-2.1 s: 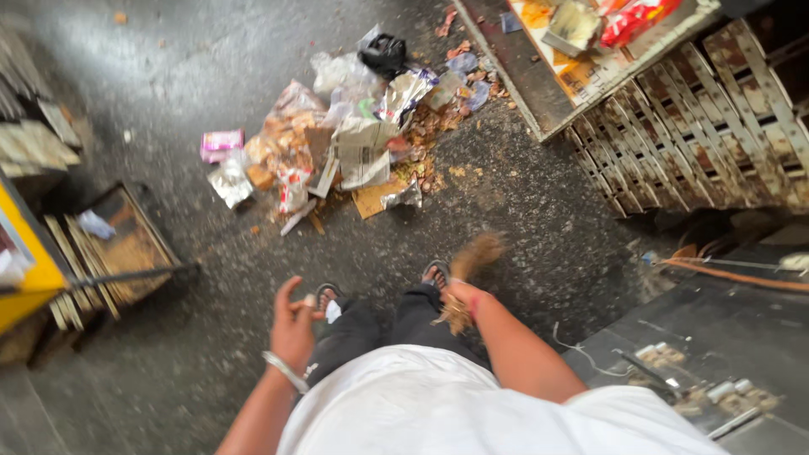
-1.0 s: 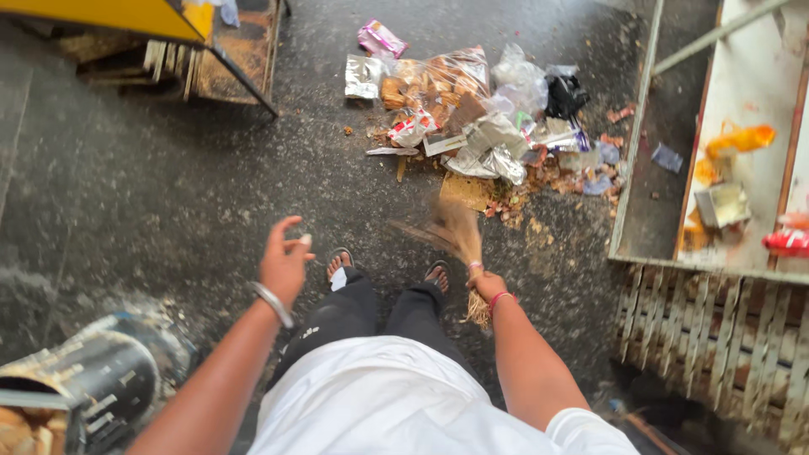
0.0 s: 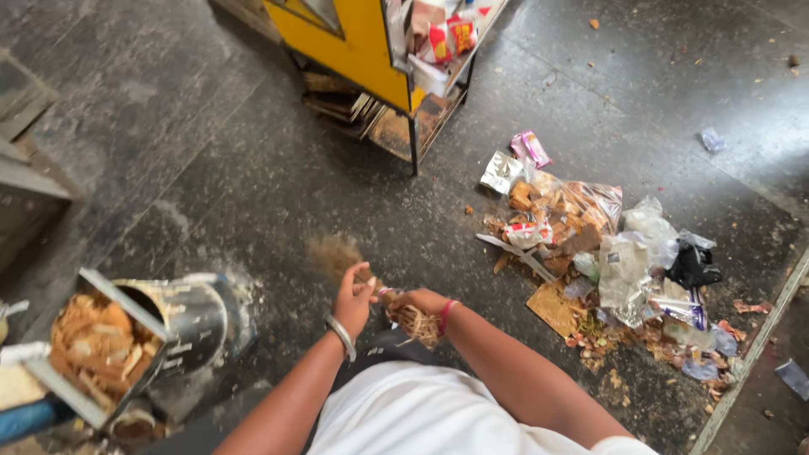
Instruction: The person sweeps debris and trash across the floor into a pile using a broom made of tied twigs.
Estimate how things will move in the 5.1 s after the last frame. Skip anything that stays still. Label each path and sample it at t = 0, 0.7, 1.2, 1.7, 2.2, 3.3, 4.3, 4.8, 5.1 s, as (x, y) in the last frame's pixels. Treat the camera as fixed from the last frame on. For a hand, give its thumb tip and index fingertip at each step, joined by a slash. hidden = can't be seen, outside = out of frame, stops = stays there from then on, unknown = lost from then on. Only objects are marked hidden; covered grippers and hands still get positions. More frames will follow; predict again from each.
twig broom: (373, 286) (509, 231) (524, 202) (515, 175) (480, 164) (481, 129) (604, 72) (647, 52) (658, 51)
left hand: (373, 281)/(369, 266) (373, 189)/(374, 183) (406, 134)/(403, 125) (420, 84)/(421, 79) (385, 108)/(383, 98) (404, 133)/(398, 127) (577, 77)/(574, 96) (627, 74)/(619, 86) (637, 90)/(626, 99)
right hand: (394, 305)/(391, 313) (504, 255)/(500, 262) (514, 203)/(507, 210) (513, 202)/(504, 205) (484, 174)/(481, 175) (482, 148)/(478, 147) (589, 137)/(605, 122) (635, 172)/(656, 138) (630, 167)/(653, 134)

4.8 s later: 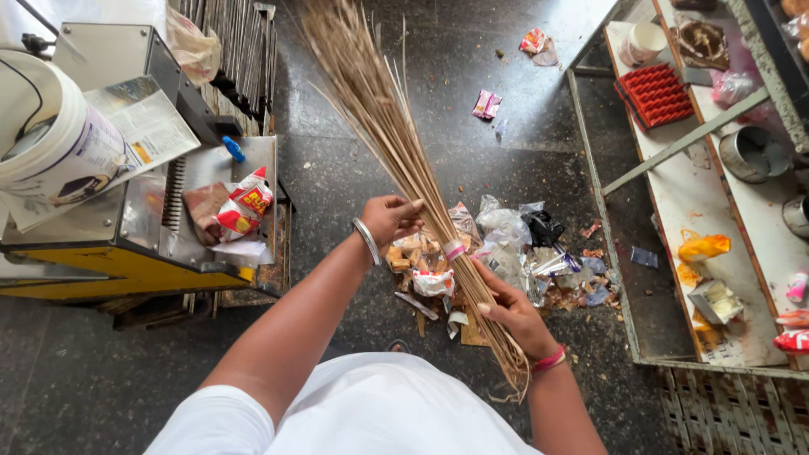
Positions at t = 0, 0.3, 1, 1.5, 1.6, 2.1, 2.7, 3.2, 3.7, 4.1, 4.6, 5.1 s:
twig broom: (423, 200) (431, 199) (408, 198) (391, 169) (384, 161) (386, 130) (115, 94) outside outside outside outside outside
left hand: (418, 201)/(418, 207) (436, 222)/(432, 228) (406, 194)/(406, 200) (406, 199)/(405, 202) (405, 200)/(405, 201) (372, 268)/(371, 242) (49, 282)/(75, 276) outside (14, 271)/(43, 268) (63, 269)/(90, 261) (87, 269)/(101, 238) (103, 277)/(107, 244)
right hand: (482, 308)/(475, 259) (476, 310)/(472, 259) (463, 311)/(457, 254) (448, 294)/(446, 245) (441, 293)/(445, 239) (380, 260)/(385, 251) (76, 184)/(93, 163) outside outside outside outside outside

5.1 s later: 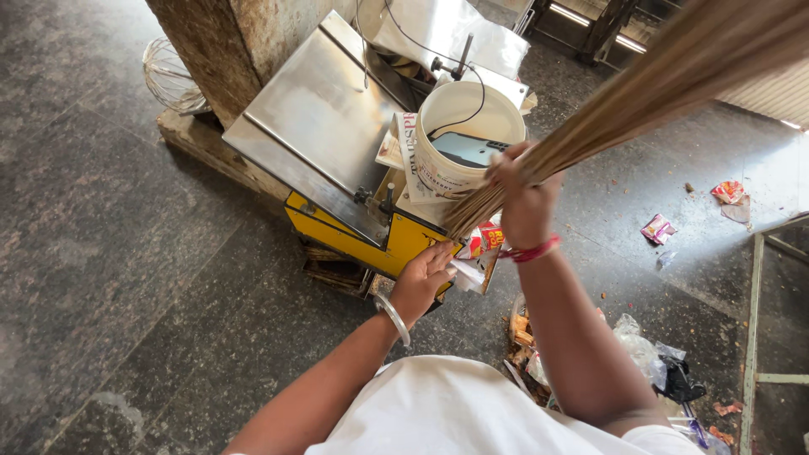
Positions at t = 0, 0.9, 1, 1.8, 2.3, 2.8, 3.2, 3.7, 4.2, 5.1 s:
twig broom: (607, 116) (713, 310) (656, 312) (537, 332) (570, 341) (518, 287) (566, 285) (574, 290) (528, 233) (551, 209)
silver foil wrapper: (563, 290) (563, 290) (563, 290) (563, 290) (563, 290) (563, 290) (592, 286) (620, 282) (659, 262) (659, 262)
left hand: (450, 272)/(447, 244) (495, 306)/(496, 308) (512, 311)/(512, 313) (520, 204)/(514, 198) (522, 196)/(514, 194) (518, 196)/(510, 196) (516, 196)/(510, 196) (519, 196)/(513, 197) (516, 193)/(512, 196) (521, 188)/(520, 191)
right hand: (499, 159)/(505, 164) (635, 362)/(638, 368) (607, 387)/(612, 388) (549, 366)/(546, 360) (578, 379)/(580, 369) (527, 314)/(531, 308) (546, 308)/(560, 305) (549, 298)/(559, 298) (535, 253)/(533, 256) (544, 219)/(536, 228)

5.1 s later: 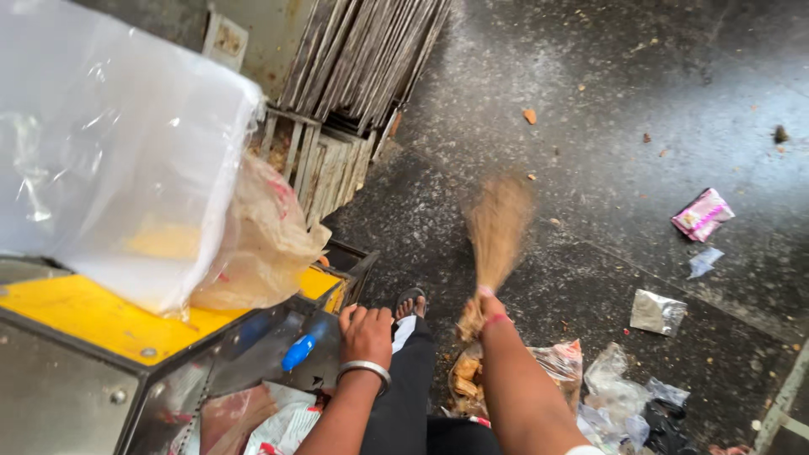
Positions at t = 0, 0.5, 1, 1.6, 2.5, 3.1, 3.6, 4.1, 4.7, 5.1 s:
twig broom: (493, 263) (445, 236) (603, 236) (606, 231) (609, 111) (570, 61) (643, 17) (632, 10) outside (681, 77)
left hand: (388, 317)/(387, 321) (390, 321)/(386, 321) (428, 245)/(416, 239) (493, 203)/(477, 193) (475, 84)/(463, 84) (545, 41)/(536, 37) outside outside outside outside
right hand: (478, 286)/(466, 296) (457, 269)/(460, 257) (568, 245)/(575, 243) (584, 245)/(573, 248) (591, 130)/(588, 131) (572, 84)/(572, 84) (610, 45)/(619, 45) (623, 25)/(607, 37) outside (662, 71)/(657, 86)

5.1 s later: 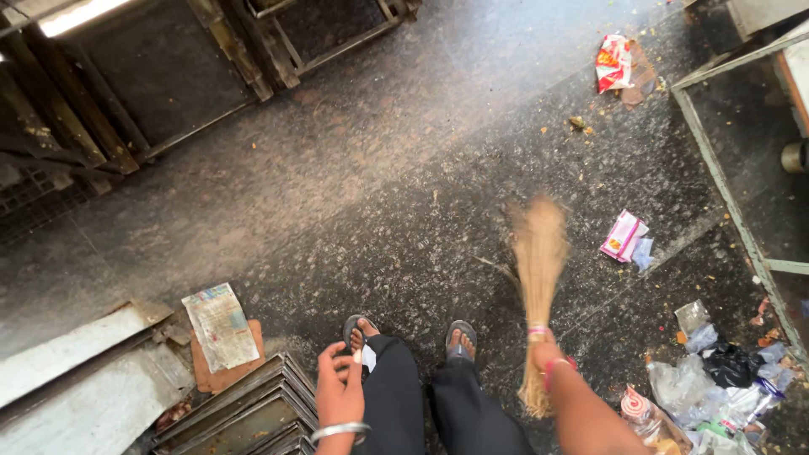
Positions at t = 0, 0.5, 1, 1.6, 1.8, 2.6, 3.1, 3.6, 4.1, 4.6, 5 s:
twig broom: (537, 301) (299, 258) (515, 186) (452, 205) (578, 234) (551, 330) (484, 288) (623, 323) (491, 96) (672, 149) (499, 18)
left hand: (356, 360)/(340, 349) (342, 334)/(324, 327) (367, 317)/(349, 315) (469, 239)/(454, 227) (460, 244)/(449, 235) (532, 205)/(515, 193) (633, 333)/(617, 319) (621, 261)/(603, 245) (509, 63)/(490, 57) (484, 91)/(468, 81) outside
right hand: (527, 325)/(529, 318) (362, 307)/(353, 266) (502, 223)/(505, 219) (460, 252)/(470, 237) (556, 256)/(559, 254) (538, 365)/(547, 356) (491, 378)/(491, 371) (597, 342)/(600, 336) (494, 138)/(497, 133) (565, 98)/(562, 102) (514, 66)/(513, 65)

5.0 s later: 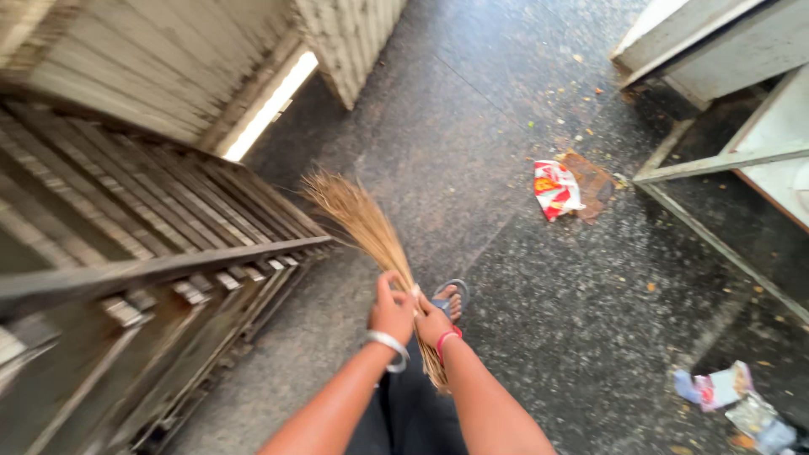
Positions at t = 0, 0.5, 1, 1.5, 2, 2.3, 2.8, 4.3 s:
twig broom: (389, 259) (581, 324) (444, 170) (416, 146) (480, 54) (559, 178) (608, 98) (642, 314)
red and white snack packet: (556, 188) (672, 229) (678, 257) stops
brown cardboard scrap: (589, 183) (589, 183) (589, 183) (589, 183) (589, 183) (605, 244) (590, 454) (590, 454)
left hand: (415, 290)/(397, 274) (489, 239)/(469, 221) (410, 182)/(387, 164) (413, 144)/(396, 126) (417, 66)/(402, 41) (438, 85)/(424, 57) (466, 126)/(460, 96) (514, 180)/(522, 146)
right hand: (416, 310)/(419, 296) (562, 358)/(556, 352) (455, 213)/(460, 201) (430, 183)/(437, 170) (473, 90)/(472, 88) (525, 190)/(519, 190) (576, 112)/(570, 110) (585, 315)/(583, 311)

